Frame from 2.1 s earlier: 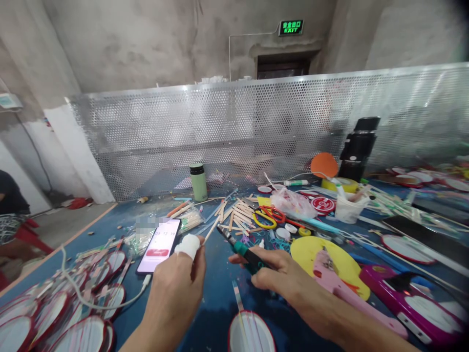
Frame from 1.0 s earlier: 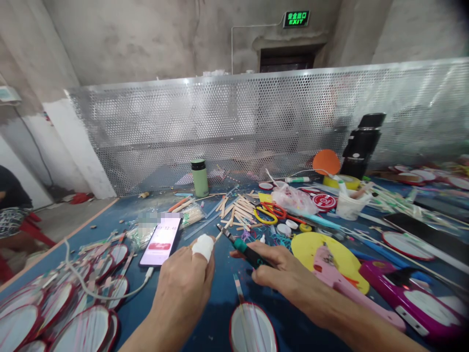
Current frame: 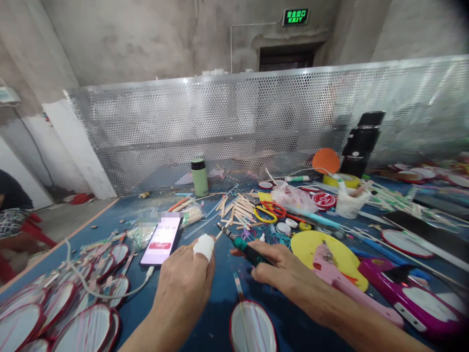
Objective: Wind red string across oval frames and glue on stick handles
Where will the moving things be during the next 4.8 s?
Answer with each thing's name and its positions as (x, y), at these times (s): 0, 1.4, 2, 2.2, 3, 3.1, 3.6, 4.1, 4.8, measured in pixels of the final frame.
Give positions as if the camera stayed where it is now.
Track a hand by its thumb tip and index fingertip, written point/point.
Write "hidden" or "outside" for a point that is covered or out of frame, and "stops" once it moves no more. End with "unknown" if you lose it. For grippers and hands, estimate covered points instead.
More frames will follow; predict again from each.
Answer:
green-handled cutting pliers: (245, 248) (230, 257) (231, 258) (232, 258) (233, 260) (233, 260) (233, 260) (234, 264) (243, 262)
thin wooden stick: (218, 236) (215, 243) hidden hidden hidden hidden hidden hidden (213, 214)
left hand: (208, 249)/(210, 253) (204, 252)/(207, 255) (204, 257)/(213, 257) (206, 260)/(214, 247) (209, 256)/(217, 252) (209, 257)/(217, 252) (208, 256)/(217, 251) (210, 257)/(217, 251) (223, 236)/(228, 231)
right hand: (255, 272)/(231, 258) (233, 269)/(232, 274) (234, 265)/(234, 270) (234, 265)/(234, 270) (236, 265)/(234, 272) (236, 266)/(235, 271) (235, 265)/(235, 270) (229, 268)/(233, 275) (235, 265)/(234, 268)

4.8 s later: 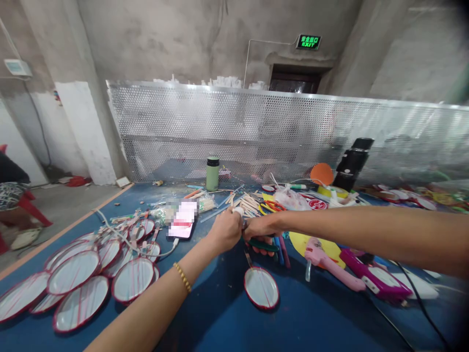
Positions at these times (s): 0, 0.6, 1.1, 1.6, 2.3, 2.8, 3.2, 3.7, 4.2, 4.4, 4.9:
green-handled cutting pliers: (255, 242) (257, 243) (258, 244) (256, 227) (256, 224) (250, 226) (246, 223) (244, 222) (245, 222) (245, 214) (231, 214)
thin wooden stick: (232, 202) hidden hidden (233, 226) (236, 214) (232, 217) (226, 213) (223, 213) hidden hidden hidden
left hand: (241, 219)/(243, 218) (254, 203)/(260, 219) (254, 205)/(258, 220) (226, 174)/(236, 187) (234, 218)/(230, 203) (225, 222)/(227, 213) (222, 217)/(222, 211) (223, 215)/(221, 209) (212, 221)/(215, 216) (208, 220)/(210, 217) (222, 241)/(226, 234)
right hand: (248, 243)/(247, 245) (250, 243)/(250, 248) (249, 245)/(250, 249) (257, 234)/(256, 238) (252, 228)/(254, 230) (248, 232)/(250, 235) (239, 227)/(242, 234) (241, 228)/(241, 231) (244, 228)/(247, 233) (243, 221)/(247, 223) (227, 219)/(235, 210)

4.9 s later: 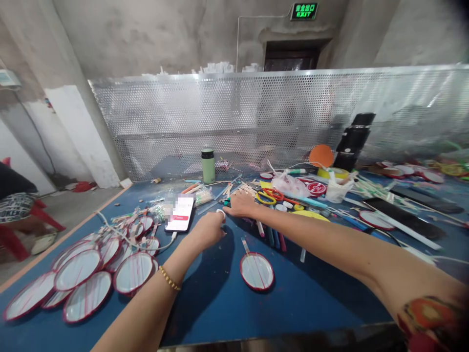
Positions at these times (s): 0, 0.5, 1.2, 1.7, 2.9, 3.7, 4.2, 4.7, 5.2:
green-handled cutting pliers: (229, 204) (241, 205) stops
short cut piece of wooden stick: (226, 229) (231, 223) (250, 224) (250, 219) (251, 226) (250, 223) (255, 224) stops
left hand: (220, 231)/(224, 224) (230, 228)/(233, 216) (246, 220)/(243, 208) (251, 221)/(237, 200) (250, 226)/(247, 213) (248, 224)/(246, 218) (255, 223)/(248, 211) (255, 228)/(249, 216) (251, 222)/(248, 212)
right hand: (225, 210)/(232, 201) (239, 207)/(234, 205) (252, 220)/(254, 226) (252, 216)/(252, 226) (251, 221)/(251, 228) (252, 219)/(258, 234) (257, 217)/(259, 233) (254, 230)/(262, 241) (255, 226)/(257, 236)

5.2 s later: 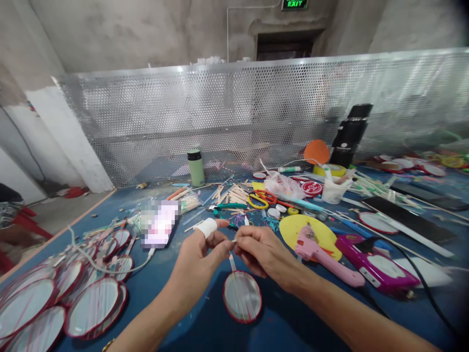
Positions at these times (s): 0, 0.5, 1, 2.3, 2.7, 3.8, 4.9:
short cut piece of wooden stick: (234, 242) (221, 237) (204, 263) (201, 271) stops
red oval frame with stick handle: (243, 296) (243, 296) (240, 295) (246, 292) (211, 312) (240, 307) (232, 292)
left hand: (230, 239)/(230, 224) (219, 236)/(215, 218) (195, 257)/(202, 249) (234, 290)/(231, 294) (219, 281)/(232, 287) unknown
right hand: (237, 242)/(238, 255) (260, 274)/(264, 286) (254, 278)/(262, 289) (273, 281)/(274, 302) (291, 315)/(280, 295) (239, 326)/(256, 263) (221, 308)/(230, 261)

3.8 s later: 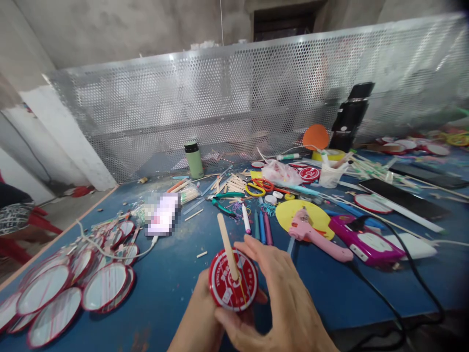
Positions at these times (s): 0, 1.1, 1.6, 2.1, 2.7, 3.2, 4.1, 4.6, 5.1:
pink hot glue gun: (309, 232) (309, 232) (309, 232) (308, 234) (302, 232) (314, 219) (261, 212) stops
right hand: (233, 296)/(246, 240) (220, 285)/(227, 244) (304, 287)/(287, 282) (319, 243)/(317, 234) (307, 237)/(310, 239) (318, 225)/(293, 240) (256, 213)/(261, 236) (256, 216)/(264, 241) (256, 216)/(263, 241)

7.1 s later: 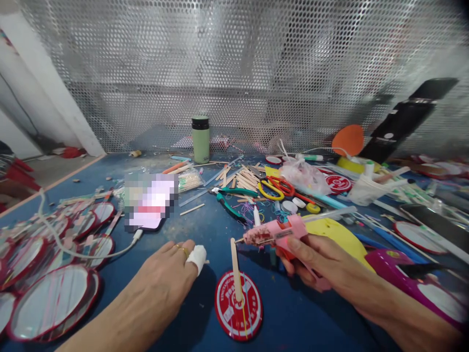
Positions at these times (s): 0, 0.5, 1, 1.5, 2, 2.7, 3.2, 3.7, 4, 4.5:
short cut piece of wooden stick: (207, 262) (208, 263) (208, 263) (208, 264) (208, 264) (211, 251) (230, 242) (232, 243) stops
pink hot glue gun: (287, 235) (286, 234) (284, 233) (284, 233) (285, 234) (298, 229) (329, 226) (387, 231) (326, 248) (355, 266)
left hand: (183, 263)/(198, 262) (188, 264)/(197, 269) (190, 263)/(199, 268) (191, 263)/(200, 268) (189, 263)/(199, 268) (195, 249)/(200, 256) (224, 238)/(219, 246) (224, 240)/(222, 248) (224, 241)/(222, 249) (222, 243)/(222, 253)
right hand: (282, 236)/(286, 268) (280, 237)/(287, 270) (278, 237)/(287, 269) (278, 238)/(286, 270) (278, 239)/(287, 270) (292, 230)/(289, 264) (318, 227)/(308, 262) (374, 248)/(354, 256) (347, 260)/(338, 258) (253, 253)/(253, 257)

